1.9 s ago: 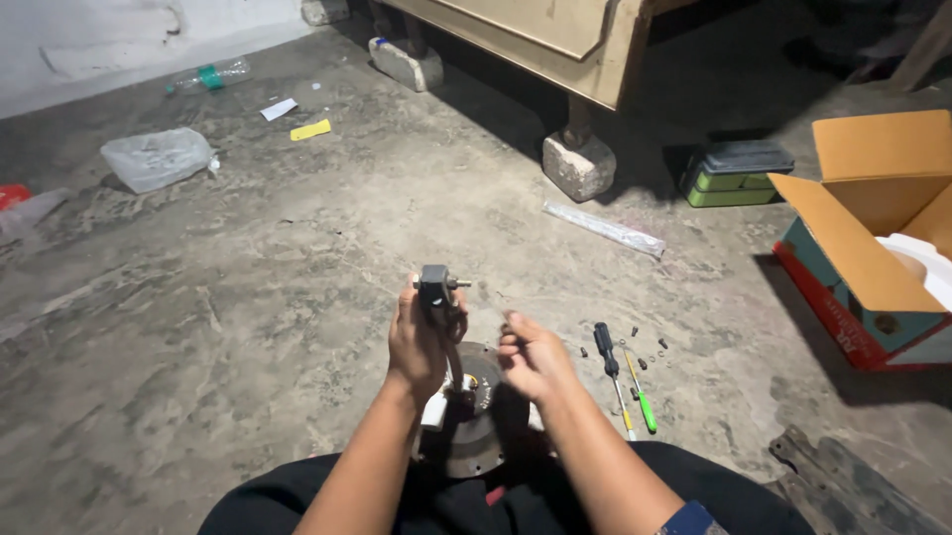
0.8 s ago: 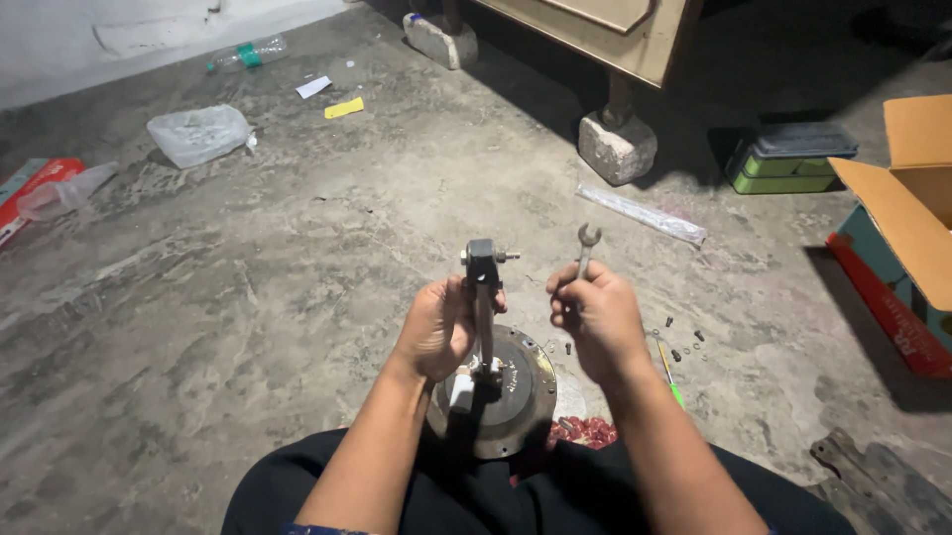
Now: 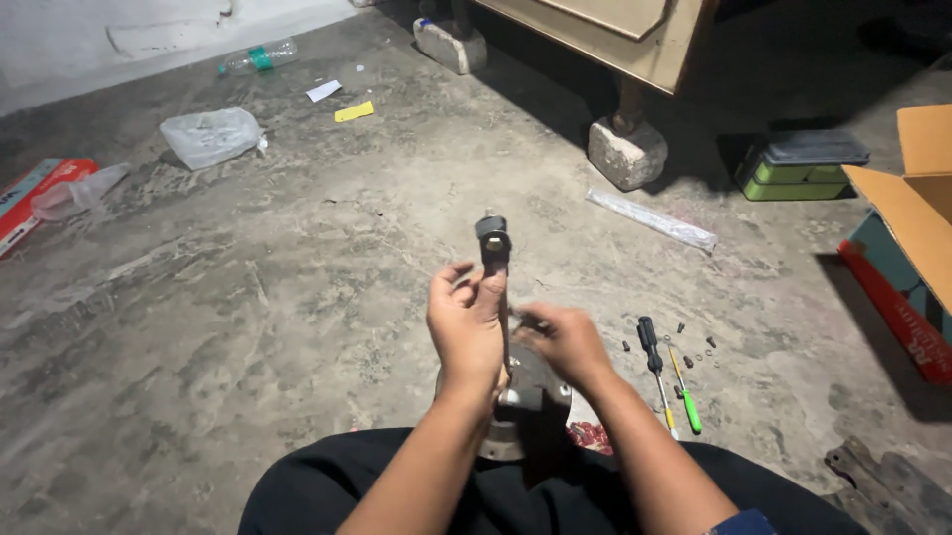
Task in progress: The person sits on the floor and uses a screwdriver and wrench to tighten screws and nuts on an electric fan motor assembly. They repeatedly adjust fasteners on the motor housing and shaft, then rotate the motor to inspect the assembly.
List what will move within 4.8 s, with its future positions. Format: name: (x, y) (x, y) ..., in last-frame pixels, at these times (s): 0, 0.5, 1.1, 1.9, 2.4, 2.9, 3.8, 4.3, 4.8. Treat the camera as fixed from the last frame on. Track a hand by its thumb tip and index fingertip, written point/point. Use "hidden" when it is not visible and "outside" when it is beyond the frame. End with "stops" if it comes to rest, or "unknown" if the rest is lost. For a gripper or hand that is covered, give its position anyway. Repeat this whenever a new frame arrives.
open-ended metal wrench: (524, 321) (572, 267) (565, 308) (579, 294) (594, 289) (579, 307) (559, 297) (561, 299) (552, 290)
left hand: (499, 277)/(477, 265) (509, 283)/(514, 247) (496, 281)/(516, 277) (537, 283)/(539, 273) (516, 276)/(519, 268) (502, 271)/(534, 272) (506, 289)/(533, 274) (517, 289)/(547, 281) (502, 260)/(542, 274)
right hand: (517, 339)/(519, 309) (584, 287)/(564, 264) (578, 328)/(564, 295) (595, 310)/(584, 293) (607, 305)/(595, 279) (574, 320)/(572, 284) (582, 294)/(575, 288) (574, 295)/(567, 285) (567, 285)/(561, 279)

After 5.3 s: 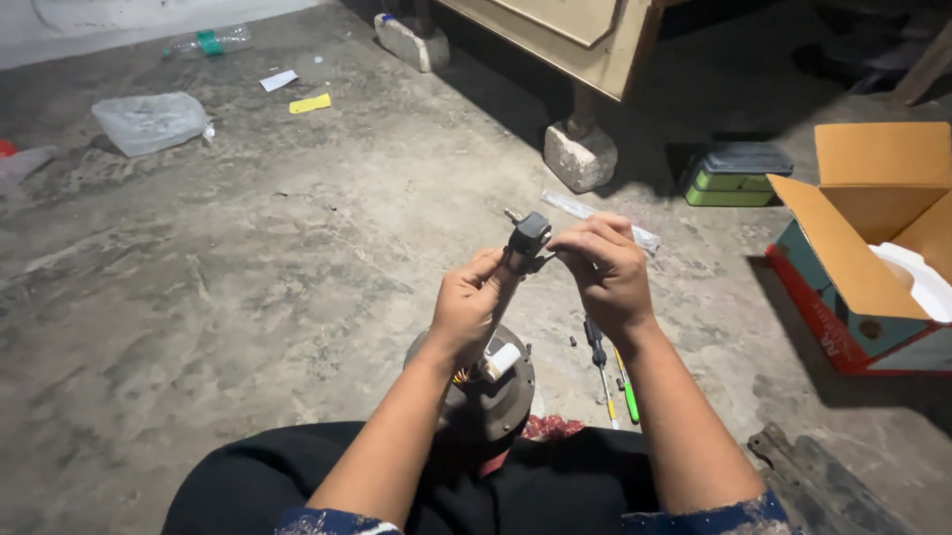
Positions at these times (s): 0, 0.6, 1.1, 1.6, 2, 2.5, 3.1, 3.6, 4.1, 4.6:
fan motor with downrod: (480, 374) (482, 365) (477, 371) (476, 379) (476, 382) (475, 366) (484, 359) (476, 356) (479, 357) (476, 365)
open-ended metal wrench: (547, 257) (555, 243) (557, 243) (559, 396) (551, 383) (569, 306) (553, 235) (524, 229) (518, 230) (492, 211)
left hand: (513, 268)/(527, 258) (510, 274)/(523, 259) (501, 285)/(528, 254) (466, 285)/(476, 252) (453, 282)/(444, 247) (463, 272)/(455, 243) (450, 253)/(501, 271) (459, 256)/(493, 273) (457, 248)/(503, 264) (481, 251)/(515, 283)
right hand: (554, 253)/(552, 246) (551, 257)/(569, 200) (573, 235)/(596, 157) (617, 321)/(612, 307) (572, 398)/(569, 381) (567, 320)/(561, 310) (540, 270)/(531, 258) (545, 272)/(531, 260) (540, 274)/(535, 274) (552, 251)/(548, 239)

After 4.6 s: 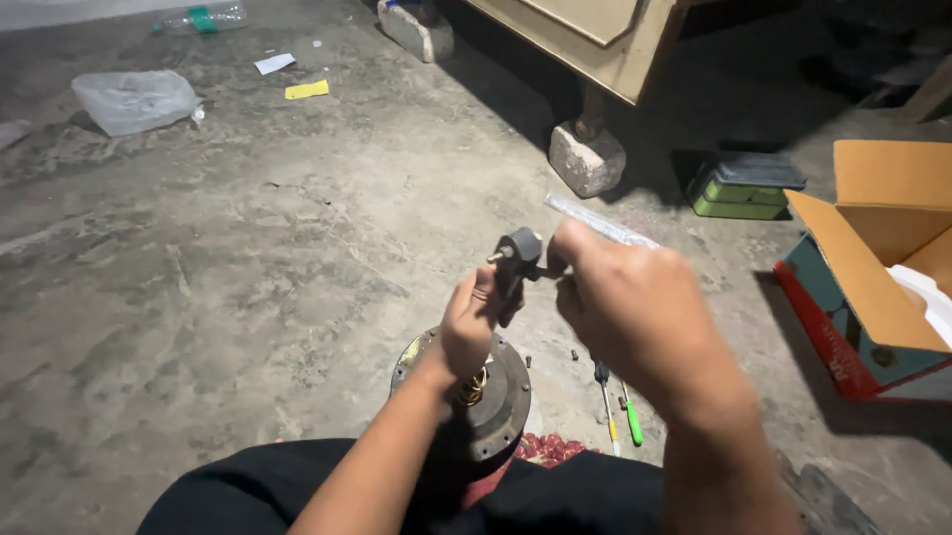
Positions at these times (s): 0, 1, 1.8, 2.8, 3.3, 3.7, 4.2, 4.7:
fan motor with downrod: (476, 386) (464, 381) (447, 389) (457, 372) (467, 382) (469, 379) stops
open-ended metal wrench: (544, 272) hidden hidden (492, 206) (471, 207) (501, 204) (499, 205) hidden
left hand: (486, 265)/(520, 299) (495, 286)/(521, 306) (477, 290)/(502, 302) (480, 266)/(508, 296) (472, 254)/(506, 297) (463, 247)/(497, 285) (448, 244)/(489, 260) (499, 265)/(491, 259)
right hand: (568, 275)/(565, 262) (562, 299)/(568, 292) (535, 348)/(533, 355) (624, 215)/(594, 233) (586, 163)/(556, 207) (535, 121)/(525, 167) (493, 112)/(490, 149) (526, 117)/(514, 154)

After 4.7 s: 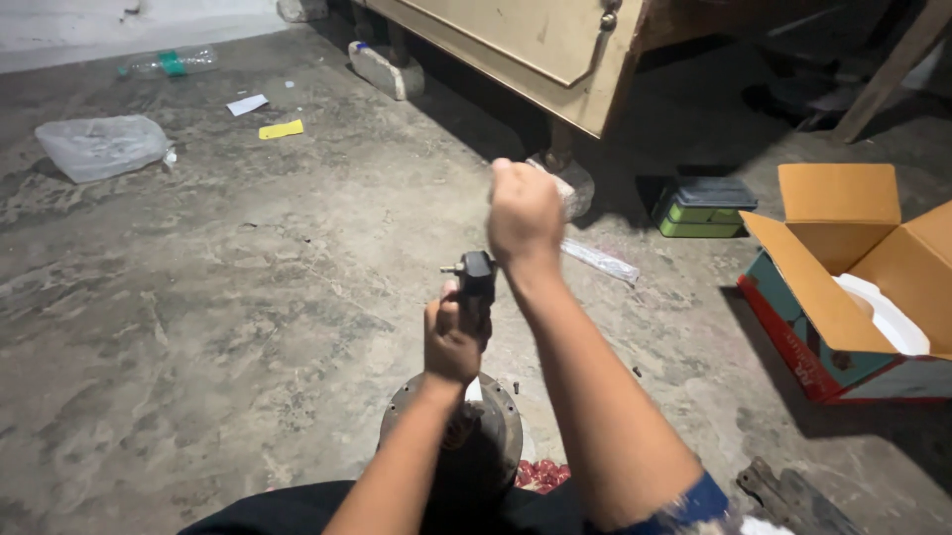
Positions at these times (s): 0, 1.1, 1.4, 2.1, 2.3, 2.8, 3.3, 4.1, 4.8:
fan motor with downrod: (464, 410) (457, 418) (457, 417) (456, 419) (457, 419) (458, 417) (458, 415) (435, 413) (450, 419)
open-ended metal wrench: hidden (530, 269) (525, 266) (519, 265) (525, 270) (519, 270) (519, 269) (510, 302) (501, 334)
left hand: (488, 301)/(479, 295) (462, 295)/(486, 325) (462, 292)/(487, 326) (465, 293)/(490, 328) (464, 295)/(489, 328) (459, 295)/(487, 325) (467, 295)/(494, 323) (459, 298)/(491, 316) (455, 294)/(479, 325)
right hand: (505, 161)/(496, 195) (564, 186)/(565, 233) (545, 185)/(547, 226) (527, 194)/(536, 238) (539, 193)/(550, 244) (539, 205)/(535, 249) (523, 202)/(525, 243) (503, 236)/(526, 261) (515, 363)/(516, 361)

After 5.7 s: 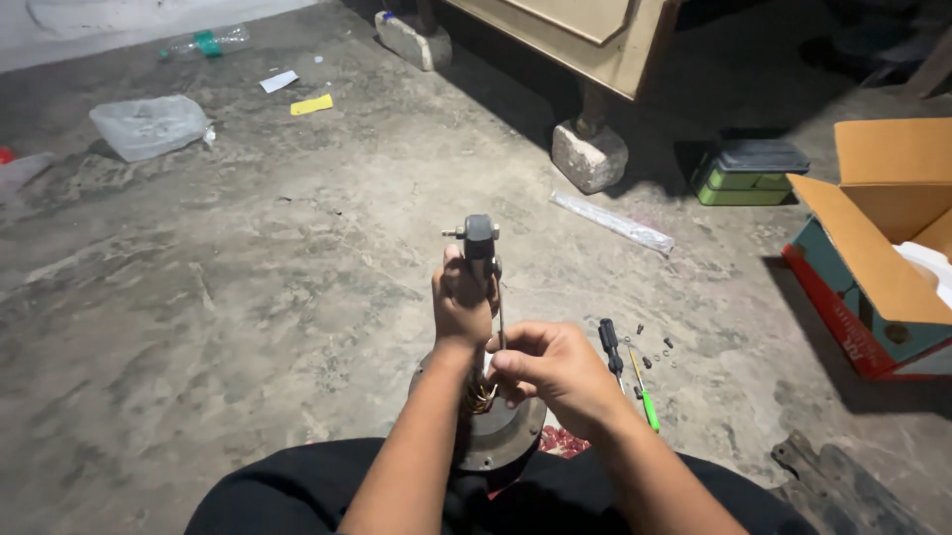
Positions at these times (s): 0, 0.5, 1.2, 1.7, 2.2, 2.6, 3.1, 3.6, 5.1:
fan motor with downrod: (482, 389) (493, 391) (503, 385) (501, 376) (481, 388) (475, 391) (484, 382) (486, 378) (477, 374)
open-ended metal wrench: (501, 324) (505, 323) (536, 262) (561, 234) (511, 284) (593, 369) hidden hidden hidden
left hand: (446, 249)/(493, 279) (459, 254)/(502, 286) (472, 254)/(509, 286) (466, 260)/(511, 274) (457, 256)/(499, 292) (450, 257)/(486, 299) (453, 253)/(486, 290) (464, 257)/(504, 292) (467, 256)/(506, 278)
right hand: (499, 356)/(491, 353) (499, 344)/(496, 337) (541, 252)/(545, 236) (584, 202)/(584, 187) (532, 291)/(535, 273) (601, 277)/(591, 264) (511, 286)/(514, 269) (523, 292)/(516, 266) (518, 281)/(514, 262)

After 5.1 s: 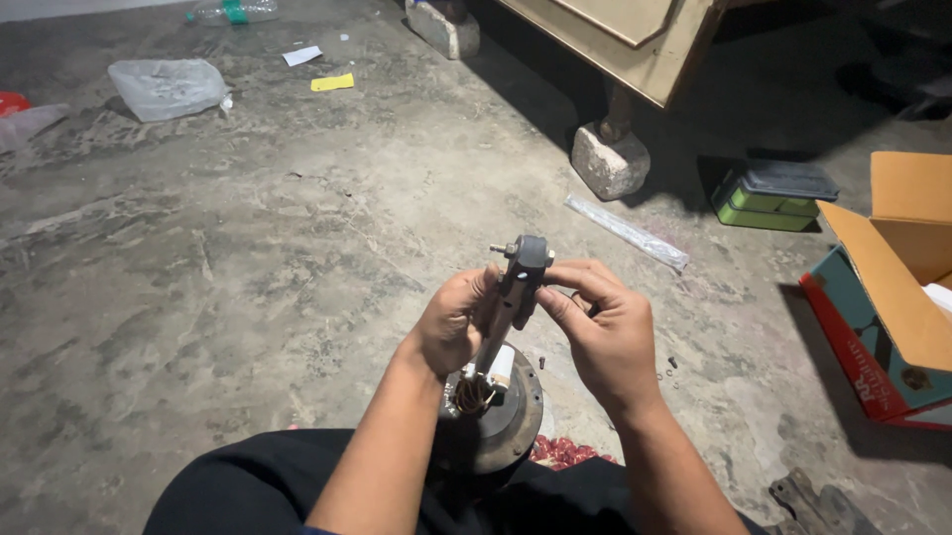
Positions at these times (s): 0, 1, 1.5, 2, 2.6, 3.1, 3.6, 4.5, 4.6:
small metal nut: (540, 288) (543, 290) (559, 288) hidden hidden hidden hidden hidden hidden
left hand: (486, 262)/(523, 289) (504, 275)/(521, 296) (490, 263)/(528, 294) (472, 273)/(514, 286) (462, 265)/(505, 279) (462, 264)/(505, 279) (468, 264)/(510, 279) stops
right hand: (538, 295)/(536, 274) (543, 303)/(547, 273) (562, 295)/(565, 276) (623, 390)/(624, 377) (687, 407)/(695, 398) (693, 396)/(703, 399) (680, 398)/(684, 392) (667, 383)/(672, 381) (665, 381)/(666, 378)

